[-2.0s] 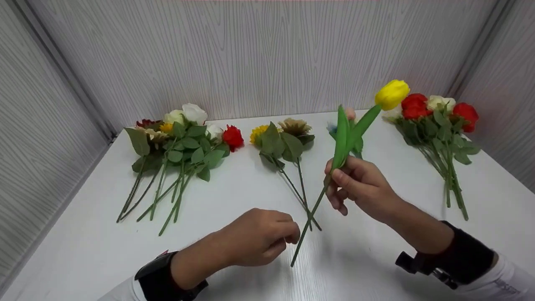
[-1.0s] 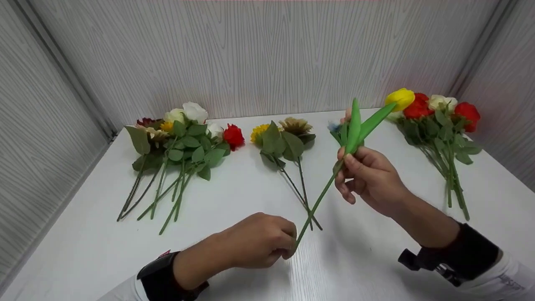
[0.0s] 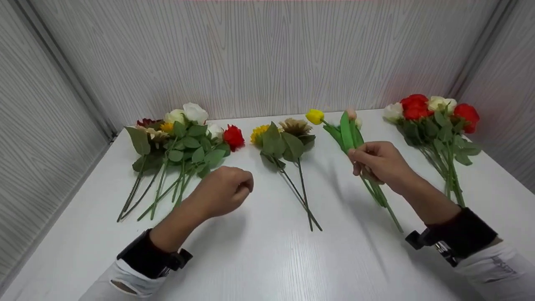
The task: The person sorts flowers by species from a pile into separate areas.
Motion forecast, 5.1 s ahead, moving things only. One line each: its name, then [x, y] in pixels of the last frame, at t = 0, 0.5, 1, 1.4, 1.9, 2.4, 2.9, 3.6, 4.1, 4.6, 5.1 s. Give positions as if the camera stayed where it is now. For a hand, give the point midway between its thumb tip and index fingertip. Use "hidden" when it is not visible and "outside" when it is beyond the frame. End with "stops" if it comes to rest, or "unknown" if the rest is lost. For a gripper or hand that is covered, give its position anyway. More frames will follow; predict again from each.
yellow tulip: [350, 149] [347, 148] [368, 138] [366, 139] [355, 152] [348, 155] [355, 151] stops
white rose: [177, 146] [177, 146] [177, 146] [177, 146] [177, 146] [177, 146] [177, 146] [178, 147] [183, 133] [206, 113] [235, 120]
left hand: [243, 184] [222, 162] [176, 148] [169, 154] [171, 155] [173, 157] [162, 158] [167, 179] [175, 165] [198, 158] [225, 168]
right hand: [347, 154] [351, 148] [364, 148] [363, 153] [364, 161] [362, 178] [363, 175] [360, 173] [360, 169] [353, 161] [333, 171]

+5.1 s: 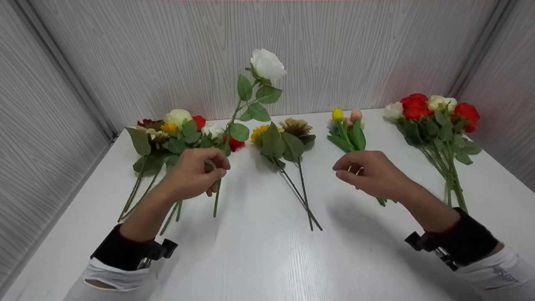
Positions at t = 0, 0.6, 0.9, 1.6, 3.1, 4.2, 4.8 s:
white rose: [234, 120] [292, 143] [313, 153] [338, 169] [330, 143] [359, 122] [400, 108]
left hand: [225, 168] [261, 198] [272, 214] [289, 238] [251, 180] [194, 144] [176, 151]
right hand: [332, 170] [318, 175] [312, 180] [301, 208] [319, 189] [341, 154] [380, 132]

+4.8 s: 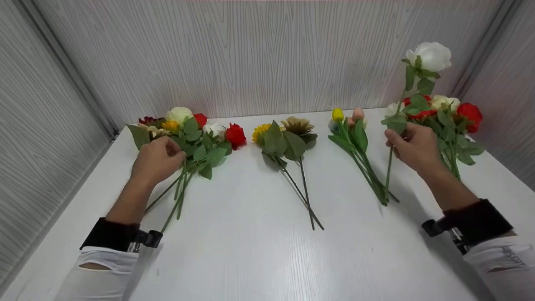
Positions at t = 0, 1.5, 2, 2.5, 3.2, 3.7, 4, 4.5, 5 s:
white rose: [404, 107] [450, 123] [443, 136] [444, 139] [443, 133] stops
cream sunflower: [141, 140] [141, 140] [142, 147] [144, 155] [149, 130] [174, 121] [183, 119] [216, 126] [245, 142]
left hand: [178, 148] [134, 175] unknown
right hand: [382, 131] [447, 136] [449, 145] [445, 147] [441, 143] [427, 134] [397, 135] [357, 152] [328, 180]

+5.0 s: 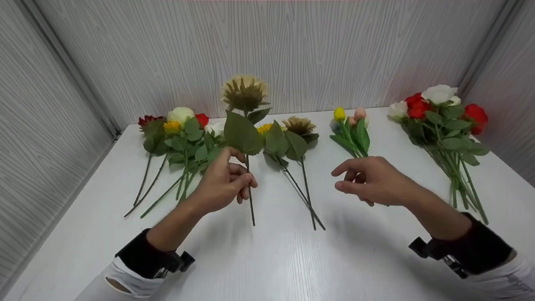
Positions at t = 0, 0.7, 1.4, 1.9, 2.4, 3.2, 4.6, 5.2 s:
cream sunflower: [246, 144] [279, 172] [294, 155] [304, 144] [298, 149] [300, 164] [297, 160] [297, 160]
pale green rose: [186, 152] [186, 152] [186, 152] [186, 152] [186, 152] [178, 151] [265, 143] [312, 159]
left hand: [247, 165] [291, 200] [269, 189] [202, 148] [187, 167] [177, 172] [255, 187] [283, 217]
right hand: [330, 180] [296, 253] [305, 225] [313, 195] [311, 188] [309, 196] [292, 188] [284, 195]

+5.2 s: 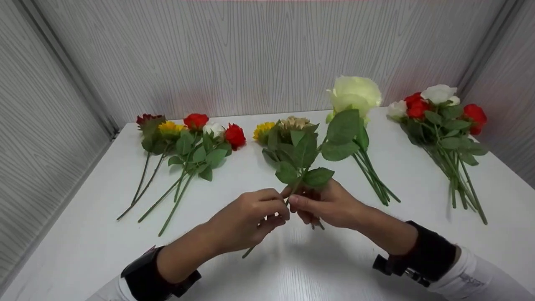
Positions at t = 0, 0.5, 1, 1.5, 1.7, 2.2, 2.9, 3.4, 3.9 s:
pale green rose: [313, 159] [334, 134] [355, 124] [342, 124] [335, 126] [322, 119] [325, 105] [346, 88] [415, 83]
left hand: [282, 217] [286, 215] [278, 197] [280, 210] [282, 216] [284, 223] [268, 195] [224, 153] [183, 136]
right hand: [283, 195] [309, 160] [326, 139] [308, 156] [299, 171] [293, 183] [303, 168] [324, 150] [373, 131]

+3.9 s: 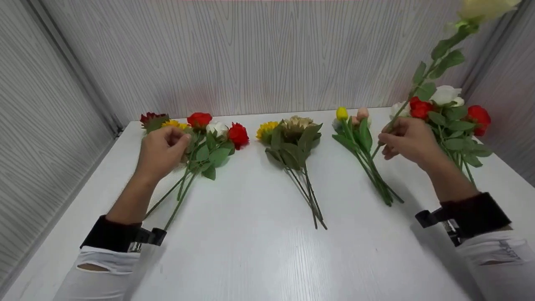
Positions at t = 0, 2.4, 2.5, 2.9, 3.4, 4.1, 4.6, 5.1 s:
pale green rose: [420, 84] hidden hidden [462, 133] stops
dark red sunflower: [152, 128] [146, 118] [149, 114] [157, 103] [183, 98] [225, 105] [255, 111] [300, 128]
left hand: [187, 134] [145, 157] [148, 153] [156, 143] [177, 141] [221, 155] [250, 171] [273, 193]

